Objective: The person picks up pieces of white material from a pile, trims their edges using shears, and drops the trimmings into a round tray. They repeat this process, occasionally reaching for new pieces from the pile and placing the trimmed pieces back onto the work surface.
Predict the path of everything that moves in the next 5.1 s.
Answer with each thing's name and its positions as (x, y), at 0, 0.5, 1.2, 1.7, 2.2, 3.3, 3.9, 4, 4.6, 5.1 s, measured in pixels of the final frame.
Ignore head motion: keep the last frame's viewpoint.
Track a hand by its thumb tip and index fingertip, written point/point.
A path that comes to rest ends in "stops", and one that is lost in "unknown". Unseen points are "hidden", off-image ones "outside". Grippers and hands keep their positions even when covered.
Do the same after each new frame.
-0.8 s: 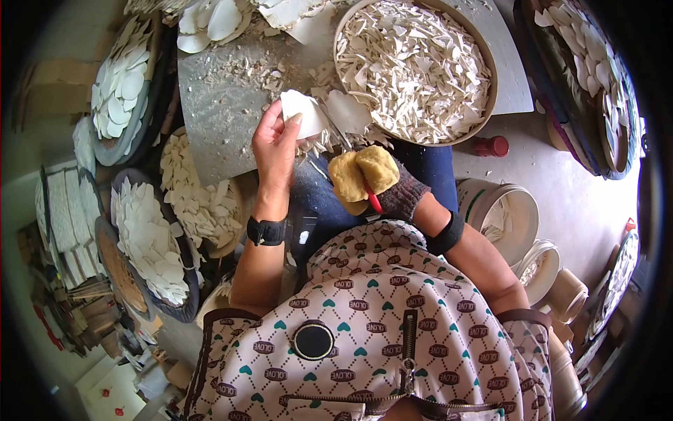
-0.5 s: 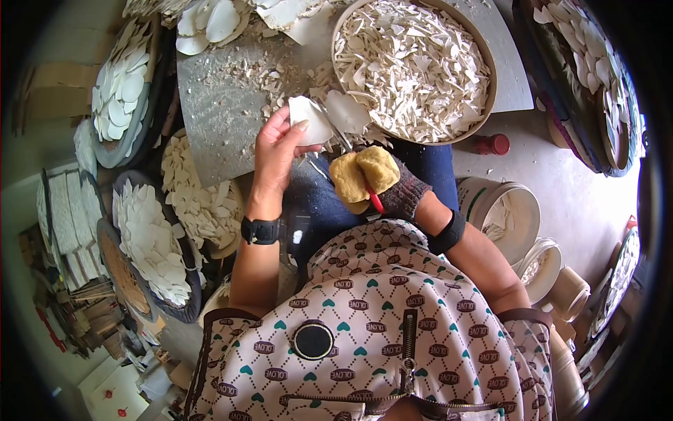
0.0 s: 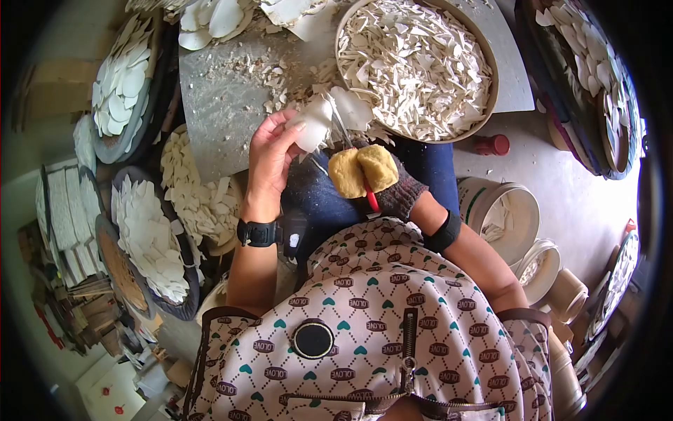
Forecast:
shears with yellow padded handles: (357, 164) (343, 174) (344, 182) (349, 214) (346, 209) (355, 173) (360, 160) (360, 161) (363, 165) (356, 168)
smooth white slice: (312, 123) (295, 126) (226, 155) hidden hidden hidden hidden hidden hidden hidden
broad ragged white slice: (351, 109) (351, 109) (351, 109) (351, 106) (268, 116) (321, 118) (325, 132) (322, 128) (322, 116) (310, 116)
left hand: (297, 126)/(294, 114) (289, 126)/(284, 109) (220, 159)/(215, 141) (334, 108)/(326, 88) (253, 131)/(254, 118) (307, 127)/(300, 106) (318, 130)/(312, 110) (313, 126)/(305, 109) (316, 121)/(316, 110) (307, 115)/(297, 103)
right hand: (348, 181)/(342, 172) (334, 201)/(329, 184) (340, 205)/(338, 191) (336, 224)/(324, 210) (344, 220)/(332, 208) (349, 184)/(339, 176) (346, 184)/(343, 170) (346, 187)/(343, 171) (351, 188)/(347, 170) (345, 200)/(340, 178)

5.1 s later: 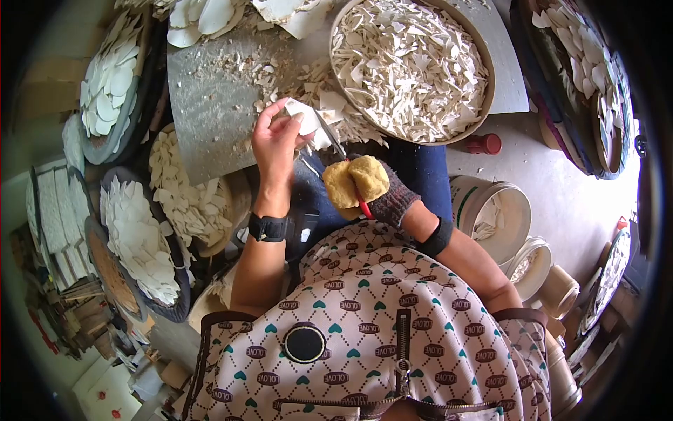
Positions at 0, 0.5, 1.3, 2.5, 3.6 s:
shears with yellow padded handles: (350, 171) (348, 170) (333, 240) (354, 174) (361, 170)
small white slice fragment: (331, 102) (331, 102) (332, 102) (313, 132) (318, 132)
left hand: (299, 116)/(289, 103) (299, 127)/(301, 118) (326, 104)/(321, 87) (313, 128)/(309, 112) (315, 129)/(312, 118)
right hand: (338, 203)/(333, 181) (339, 187)/(332, 181) (333, 250)/(324, 236) (343, 198)/(341, 183) (347, 193)/(344, 179)

